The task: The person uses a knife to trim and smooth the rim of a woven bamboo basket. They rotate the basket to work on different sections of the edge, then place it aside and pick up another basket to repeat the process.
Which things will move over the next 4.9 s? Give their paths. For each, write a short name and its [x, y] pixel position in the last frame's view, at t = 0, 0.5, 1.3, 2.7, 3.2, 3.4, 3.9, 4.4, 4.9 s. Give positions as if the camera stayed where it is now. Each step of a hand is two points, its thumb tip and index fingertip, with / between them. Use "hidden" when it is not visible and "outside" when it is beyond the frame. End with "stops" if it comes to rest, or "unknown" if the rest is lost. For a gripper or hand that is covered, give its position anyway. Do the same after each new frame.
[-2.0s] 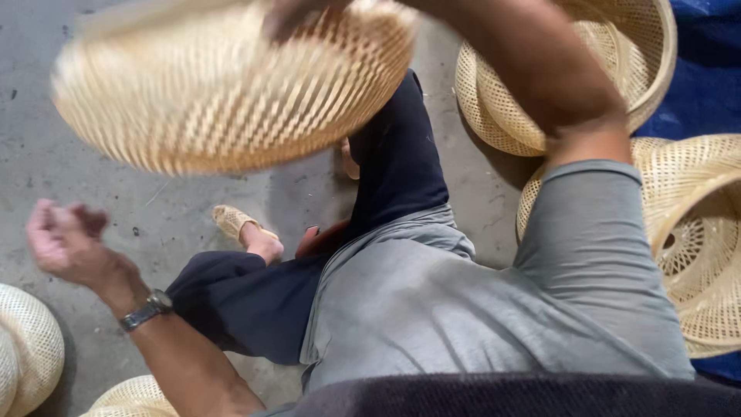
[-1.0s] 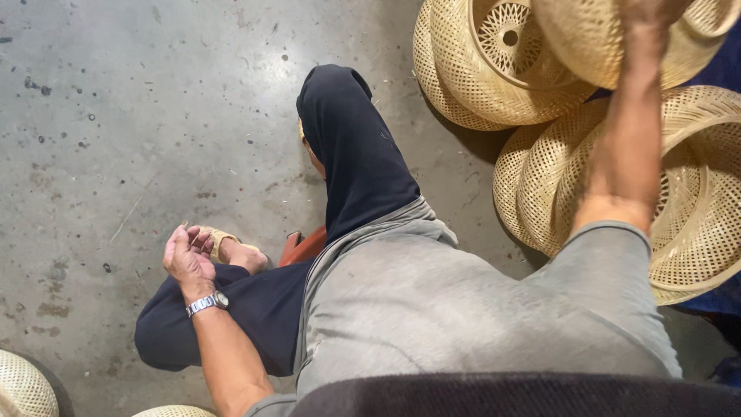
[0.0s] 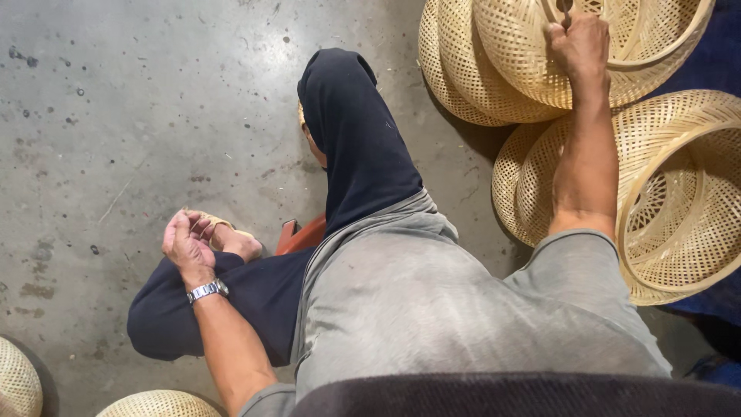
woven bamboo basket: [594, 29] [584, 31] [369, 147] stops
knife with wooden handle: [566, 12] [541, 10] [362, 178] [324, 182] [319, 169] [311, 148] [298, 125] [306, 123] [289, 149]
left hand: [179, 211]/[183, 207] [177, 211]/[182, 207] [282, 210]/[286, 194] [168, 380]/[161, 374] outside outside outside outside outside
right hand: [554, 23]/[557, 28] [537, 17]/[542, 16] [342, 118]/[329, 124] [290, 171]/[288, 176] [290, 168]/[295, 169] [289, 156]/[296, 155] [285, 138]/[293, 136] [282, 123]/[290, 123] [254, 143]/[260, 145]

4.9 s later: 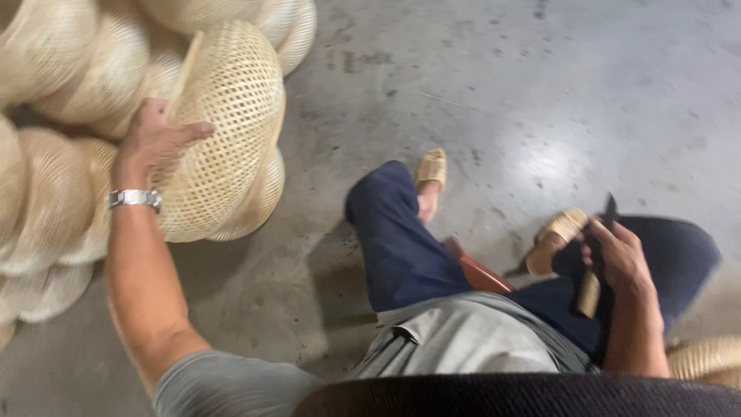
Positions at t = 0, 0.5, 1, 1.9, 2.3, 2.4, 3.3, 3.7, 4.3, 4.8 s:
woven bamboo basket: [218, 133] [605, 59] [720, 156] [560, 158] [583, 170] [588, 171] [625, 171] [641, 165] [660, 173] [653, 164]
knife with wooden handle: [599, 257] [609, 253] [612, 249] [582, 226] [605, 210] [614, 211] [645, 216] [654, 201] [647, 201] [637, 228]
left hand: [215, 129]/[193, 110] [423, 28]/outside [535, 110]/[525, 114] [478, 153]/[486, 160] [486, 158]/[492, 163] [494, 160]/[498, 166] [488, 165]/[489, 174] [479, 163]/[484, 173] [506, 75]/[540, 106] [555, 99]/[553, 117]
right hand: [594, 223]/[587, 225] [622, 222]/[609, 214] [630, 219]/[614, 210] [582, 198]/[572, 193] [612, 179]/[592, 176] [619, 179]/[599, 177] [663, 185]/[638, 175] [644, 172]/[638, 160] [628, 176]/[625, 168] [620, 205]/[624, 190]

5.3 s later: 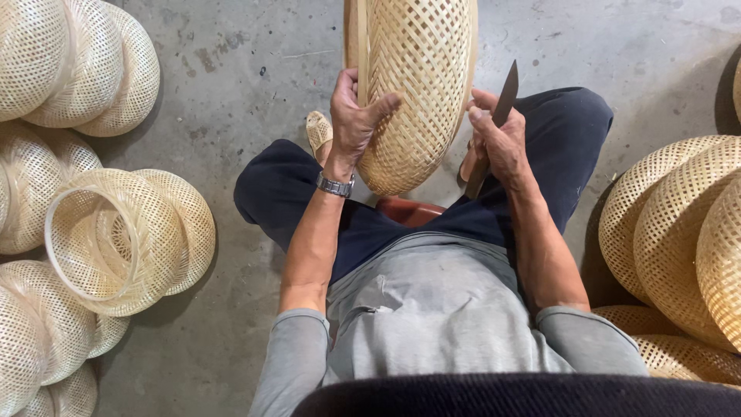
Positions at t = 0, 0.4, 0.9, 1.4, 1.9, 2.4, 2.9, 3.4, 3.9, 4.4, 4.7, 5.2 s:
woven bamboo basket: [411, 79] [400, 78] [395, 82] [405, 80] [379, 82] [423, 83] [415, 67] [401, 76] [402, 85] [402, 88] [432, 87] [446, 90]
knife with wooden handle: [493, 130] [481, 123] [492, 122] [488, 103] [460, 107] [479, 141] [485, 129] [468, 141] [498, 125] [483, 100] [489, 108] [525, 129]
left hand: [393, 98]/[375, 71] [397, 106]/[371, 77] [399, 139]/[373, 106] [391, 162]/[364, 124] [293, 116]/[333, 104] [347, 19]/[371, 51] [402, 99]/[388, 94] [407, 127]/[389, 117] [386, 140]/[373, 130] [348, 147]/[352, 145] [337, 68]/[375, 79] [393, 65]/[403, 70]
right hand: [472, 111]/[470, 93] [450, 110]/[457, 93] [483, 92]/[468, 90] [472, 77]/[463, 84] [429, 92]/[428, 101] [454, 124]/[457, 121] [458, 106]/[475, 84] [430, 127]/[496, 81] [484, 94]/[477, 90] [460, 80]/[452, 82] [467, 87]/[460, 83] [499, 107]/[500, 98]

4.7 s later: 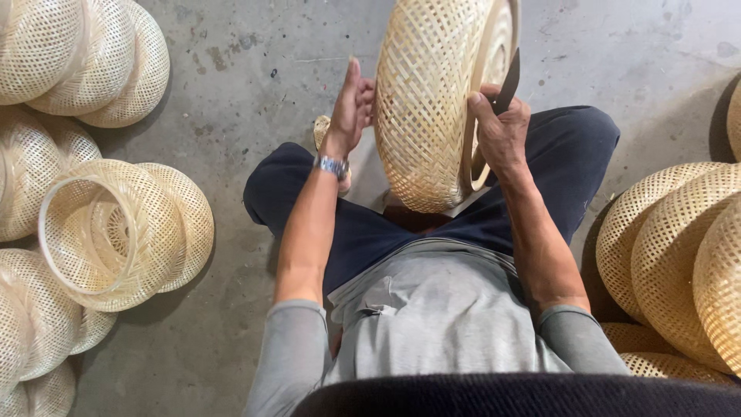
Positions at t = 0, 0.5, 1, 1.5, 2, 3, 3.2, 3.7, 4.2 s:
woven bamboo basket: [442, 93] [455, 96] [421, 94] [431, 100] [432, 99] [439, 92] [437, 93] [423, 93] [424, 89]
knife with wooden handle: [496, 116] [528, 137] [480, 127] [483, 132] [480, 136] [521, 132] [516, 134] [510, 138] [508, 99]
left hand: [351, 69]/[385, 84] [407, 69]/[415, 76] [415, 89]/[409, 83] [422, 99]/[416, 90] [431, 104]/[423, 94] [438, 129]/[425, 110] [441, 136]/[427, 120] [436, 144]/[422, 125] [389, 148]/[382, 129]
right hand: [475, 94]/[468, 91] [505, 114]/[506, 106] [455, 112]/[466, 108] [461, 120]/[470, 116] [462, 124]/[478, 121] [483, 108]/[544, 67] [469, 115]/[549, 66] [468, 127]/[534, 69] [503, 60]/[488, 74]

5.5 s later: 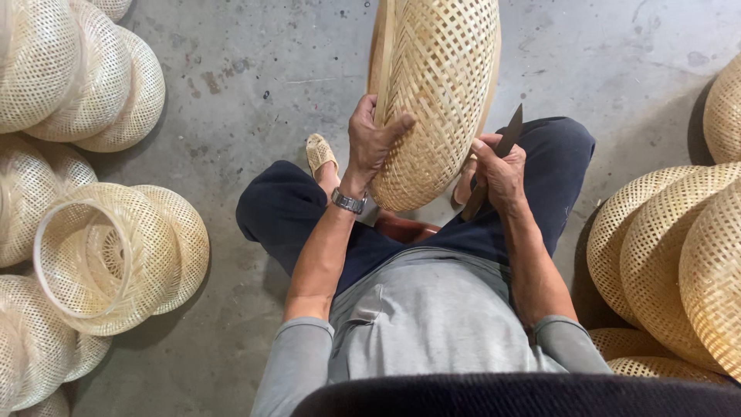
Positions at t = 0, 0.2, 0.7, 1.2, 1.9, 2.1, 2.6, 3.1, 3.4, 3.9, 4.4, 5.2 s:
woven bamboo basket: [434, 90] [425, 94] [421, 94] [409, 92] [382, 99] [384, 106] [404, 108] [386, 92] [381, 95] [380, 92] [402, 97] [434, 105]
knife with wooden handle: [492, 162] [488, 161] [485, 161] [521, 121] [456, 116] [449, 112] [484, 134] [486, 122] [467, 125] [475, 144] [489, 115] [500, 128]
left hand: [409, 116]/[396, 99] [409, 121]/[391, 104] [404, 127]/[383, 104] [408, 143]/[380, 115] [335, 153]/[351, 158] [332, 156]/[351, 153] [328, 58]/[370, 59] [388, 100]/[375, 78] [407, 120]/[388, 101] [417, 134]/[392, 113] [395, 169]/[379, 138] [344, 48]/[402, 71]
right hand: [477, 142]/[473, 140] [472, 143]/[467, 141] [471, 142]/[465, 142] [490, 106]/[509, 83] [435, 99]/[427, 102] [423, 98]/[421, 99] [458, 122]/[454, 117] [459, 96]/[488, 69] [423, 113]/[473, 75] [444, 125]/[472, 80] [476, 78]/[468, 94] [479, 108]/[476, 111]

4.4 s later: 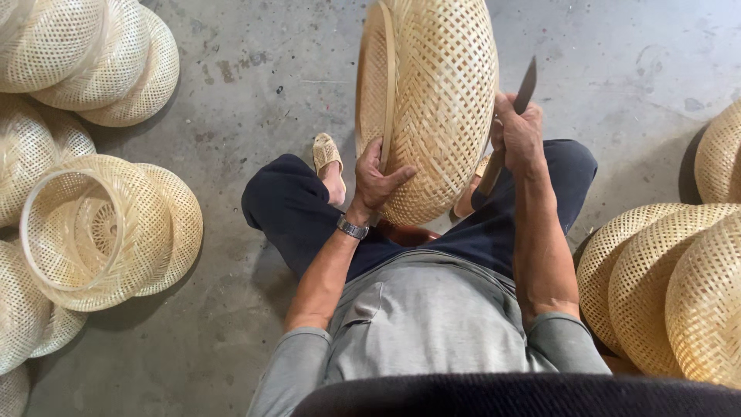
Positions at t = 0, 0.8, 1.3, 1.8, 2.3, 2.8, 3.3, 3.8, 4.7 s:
woven bamboo basket: [427, 102] [457, 114] [435, 93] [380, 95] [356, 90] [322, 86] [325, 76] [309, 74] [273, 75]
knife with wooden handle: [507, 130] [517, 142] [502, 175] [464, 167] [453, 171] [444, 192] [458, 165] [475, 132] [500, 114]
left hand: [413, 169]/[399, 139] [375, 50]/[426, 80] [399, 50]/[407, 86] [402, 69]/[440, 66] [414, 56]/[454, 58] [423, 76]/[426, 51] [467, 121]/[458, 83] [437, 107]/[404, 52] [351, 25]/[356, 28]
right hand: [499, 93]/[489, 108] [500, 121]/[496, 124] [504, 138]/[490, 145] [471, 133]/[453, 149] [455, 117]/[440, 120] [442, 109]/[431, 97] [455, 114]/[437, 102] [476, 101]/[453, 92] [464, 99]/[461, 70]

